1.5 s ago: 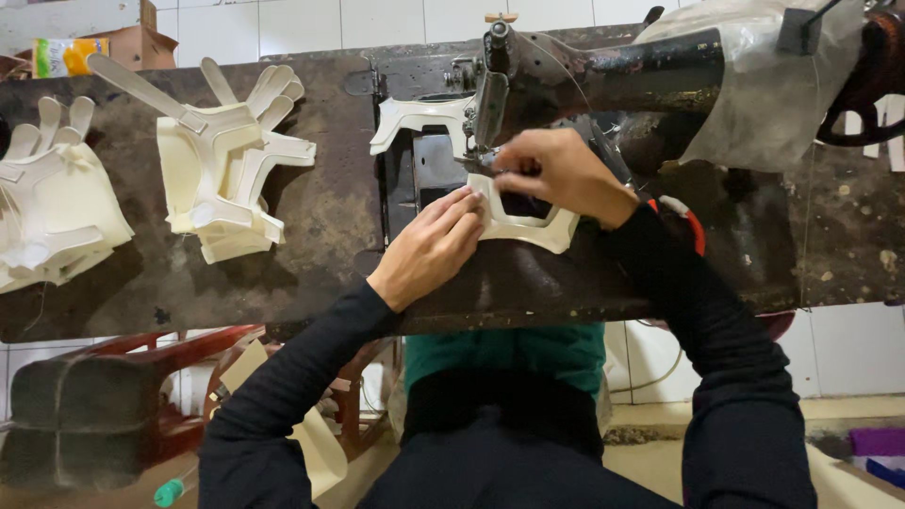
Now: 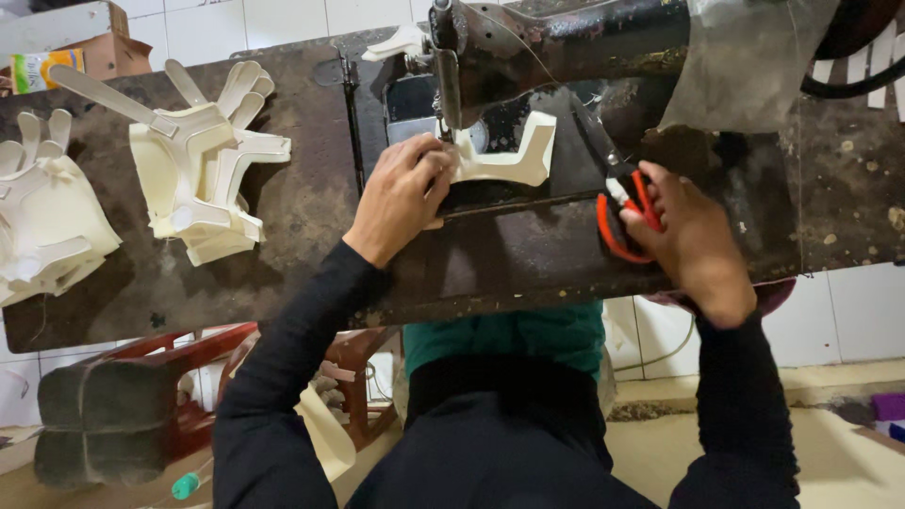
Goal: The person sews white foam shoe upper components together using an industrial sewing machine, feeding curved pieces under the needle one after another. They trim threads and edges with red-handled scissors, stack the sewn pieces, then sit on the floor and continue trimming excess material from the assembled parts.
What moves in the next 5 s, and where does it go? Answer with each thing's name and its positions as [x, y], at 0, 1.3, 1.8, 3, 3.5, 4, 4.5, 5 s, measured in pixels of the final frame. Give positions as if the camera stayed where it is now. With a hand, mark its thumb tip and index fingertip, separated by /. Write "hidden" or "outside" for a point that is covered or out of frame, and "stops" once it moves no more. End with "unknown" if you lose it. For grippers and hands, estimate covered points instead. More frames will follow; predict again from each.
white curved shoe upper piece: [397, 42] [133, 154] [163, 159] [200, 147] stops
white curved shoe upper piece: [503, 168] [492, 153] [492, 153] [486, 134] [501, 135] [497, 162] [493, 156] [485, 165]
red-handled scissors: [618, 184] [539, 183] [576, 197] [604, 178] stops
left hand: [442, 174]/[440, 159] [182, 183]/[148, 177] [233, 189]/[174, 157] [467, 154]/[464, 136] [487, 159]/[495, 136] [491, 194]/[494, 160] [492, 189]/[494, 152] [470, 192]/[478, 161]
right hand: [621, 212]/[641, 162] [542, 188]/[569, 152] [592, 215]/[621, 171] [492, 144]/[492, 130] [493, 153]/[498, 135] [514, 106]/[529, 119] [513, 116]/[508, 120] [508, 120]/[508, 128]

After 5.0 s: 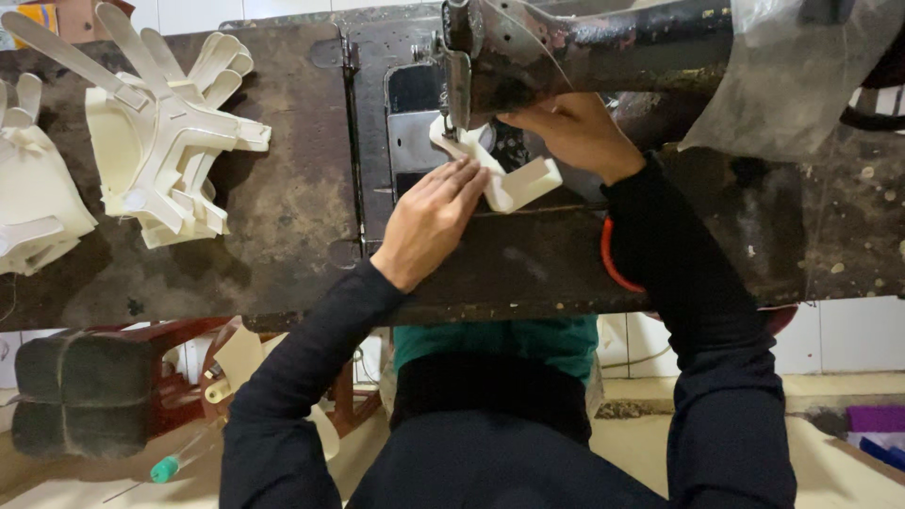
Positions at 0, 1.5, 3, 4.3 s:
white curved shoe upper piece: [489, 170] [473, 168] [453, 151] [430, 158]
left hand: [472, 200]/[483, 168] [459, 207]/[481, 174] [447, 157]/[442, 116] [466, 170]/[439, 140]
right hand: [518, 121]/[517, 129] [512, 207]/[505, 188] [504, 113]/[525, 139] [503, 117]/[494, 103]

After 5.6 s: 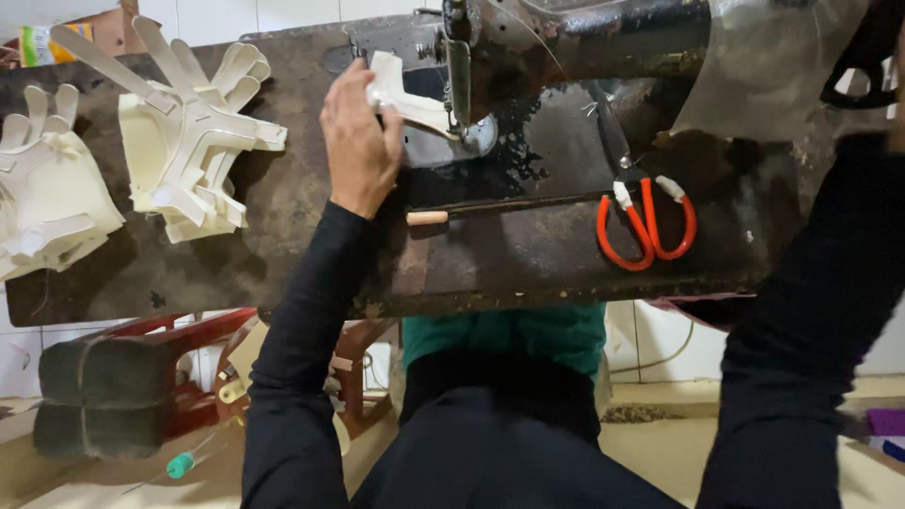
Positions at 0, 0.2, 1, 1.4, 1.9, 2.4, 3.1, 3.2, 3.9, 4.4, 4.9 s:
white curved shoe upper piece: [410, 106] [417, 110] [406, 113] [406, 113] [406, 113] [406, 113] [406, 113] [406, 113] [429, 131] stops
white strap with rounded end: hidden hidden outside outside [831, 217] [562, 243] [501, 265] [499, 272] [529, 223] stops
small white fastener patch: hidden hidden hidden hidden hidden hidden [527, 211] [633, 135] outside [465, 142] [457, 142]
black sewing machine handwheel: [863, 57] [888, 28] stops
left hand: [391, 104]/[379, 78] [410, 116]/[399, 91] [719, 224]/[749, 213] [710, 217]/[739, 209] [802, 259]/[809, 213] [554, 224]/[557, 212] [509, 234]/[504, 233] [512, 237]/[505, 235] [445, 175]/[431, 155] [447, 186]/[449, 166] [444, 187]/[447, 167]
right hand: [843, 28]/[862, 15] [898, 7]/outside outside [895, 108]/outside [804, 271]/[831, 262] [577, 234]/[584, 210] [545, 207]/[554, 200] [597, 160]/[602, 153] outside [483, 138]/[486, 125] [473, 154]/[483, 135]

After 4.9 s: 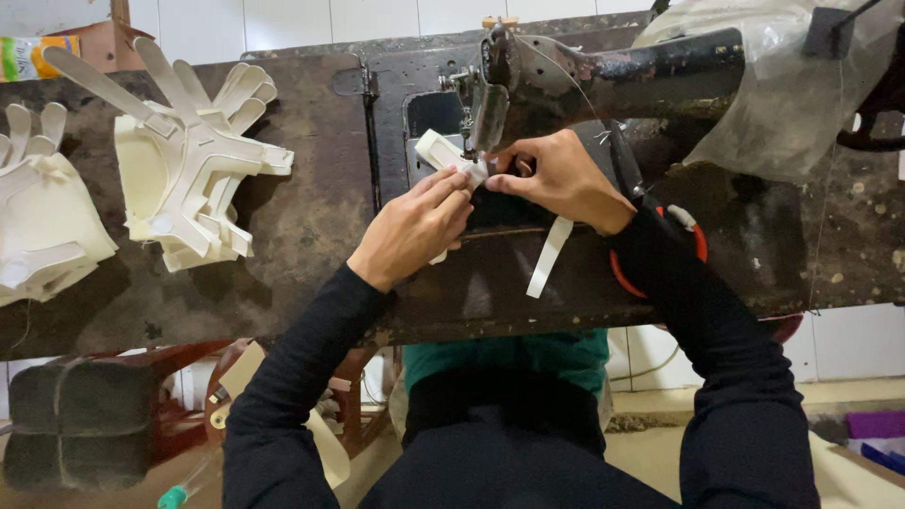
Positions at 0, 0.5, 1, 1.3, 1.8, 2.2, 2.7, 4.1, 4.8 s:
white curved shoe upper piece: [443, 158] [441, 148] [443, 143] [444, 141] [444, 137] [454, 197] [501, 210] [451, 121] [406, 141]
black sewing machine handwheel: [874, 85] [874, 85] [890, 89] [895, 106] stops
left hand: [463, 218]/[466, 198] [460, 234]/[475, 184] [455, 246]/[460, 196] [453, 205]/[464, 178] [449, 195]/[460, 173] [471, 201]/[472, 178] [458, 208]/[473, 176] [480, 213]/[465, 170] [459, 190]/[460, 155]
right hand: [491, 184]/[500, 165] [544, 195]/[546, 166] outside [557, 154]/[563, 146] [539, 131]/[543, 125] [532, 137]/[530, 120] [525, 205]/[533, 198] [530, 135]/[531, 138] [523, 136]/[525, 144]

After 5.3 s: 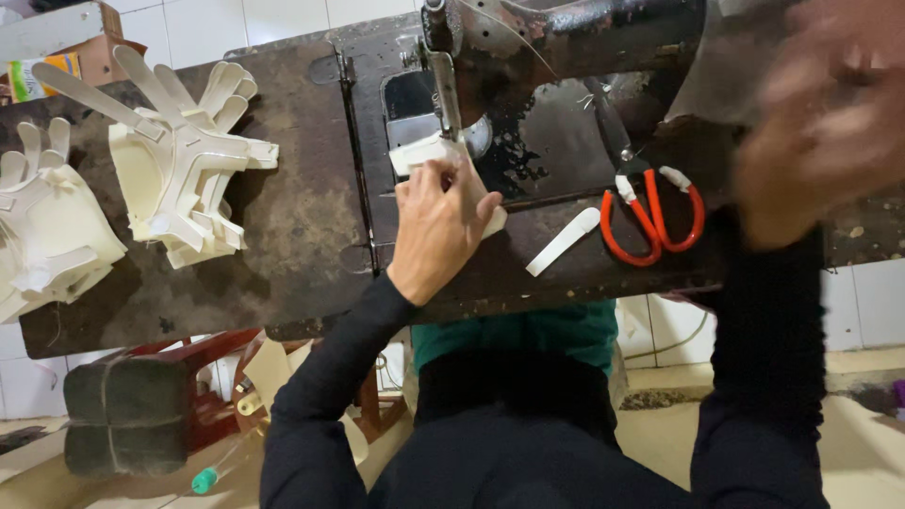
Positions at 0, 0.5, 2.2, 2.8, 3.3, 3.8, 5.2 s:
white curved shoe upper piece: [455, 163] [481, 179] [432, 233] [378, 160] [396, 172] stops
red-handled scissors: [635, 174] [635, 174] [635, 174] [635, 174] [633, 193] [541, 419] [519, 418]
white strap with rounded end: [564, 240] [564, 240] [564, 240] [551, 248] [512, 254] [469, 321] [463, 329]
left hand: [496, 200]/[465, 159] [435, 147]/[411, 144] [378, 238]/[358, 251] [452, 183]/[434, 160] [506, 262]/[495, 206] [455, 343]/[450, 290] [439, 350]/[440, 308]

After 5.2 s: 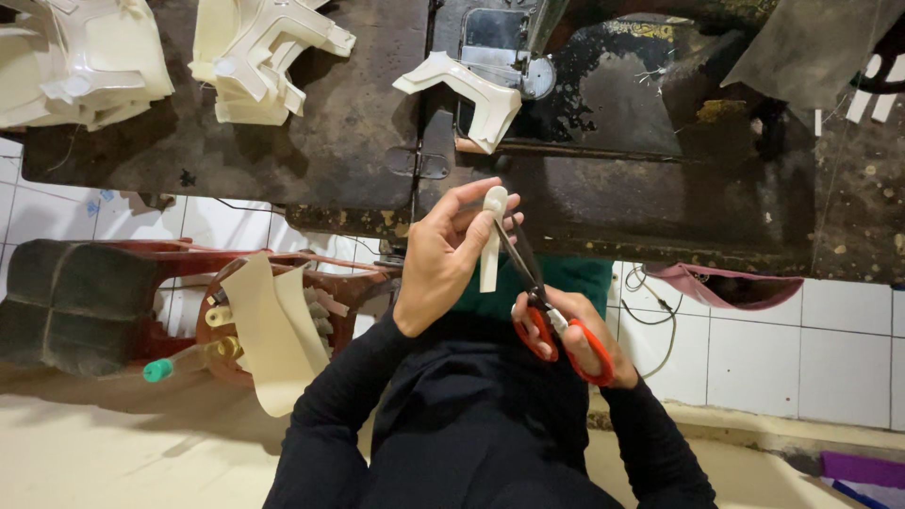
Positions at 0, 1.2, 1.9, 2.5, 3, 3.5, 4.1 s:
red-handled scissors: [543, 301] [577, 242] [570, 272] [584, 222] [582, 223] [633, 201] [695, 123]
white strap with rounded end: [492, 238] [527, 218] [513, 199] [539, 218] [538, 229] [521, 205] [565, 185]
left hand: [491, 214]/[498, 181] [523, 226]/[520, 209] [512, 179]/[518, 172] [533, 203]/[536, 193] [538, 208]/[543, 201] [508, 173]/[519, 173] [563, 182]/[571, 166]
right hand: [581, 330]/[520, 317] [535, 216]/[569, 218] [525, 260]/[566, 257] [554, 211]/[579, 197] [544, 206]/[586, 200] [606, 206]/[640, 187] [587, 187]/[611, 158]

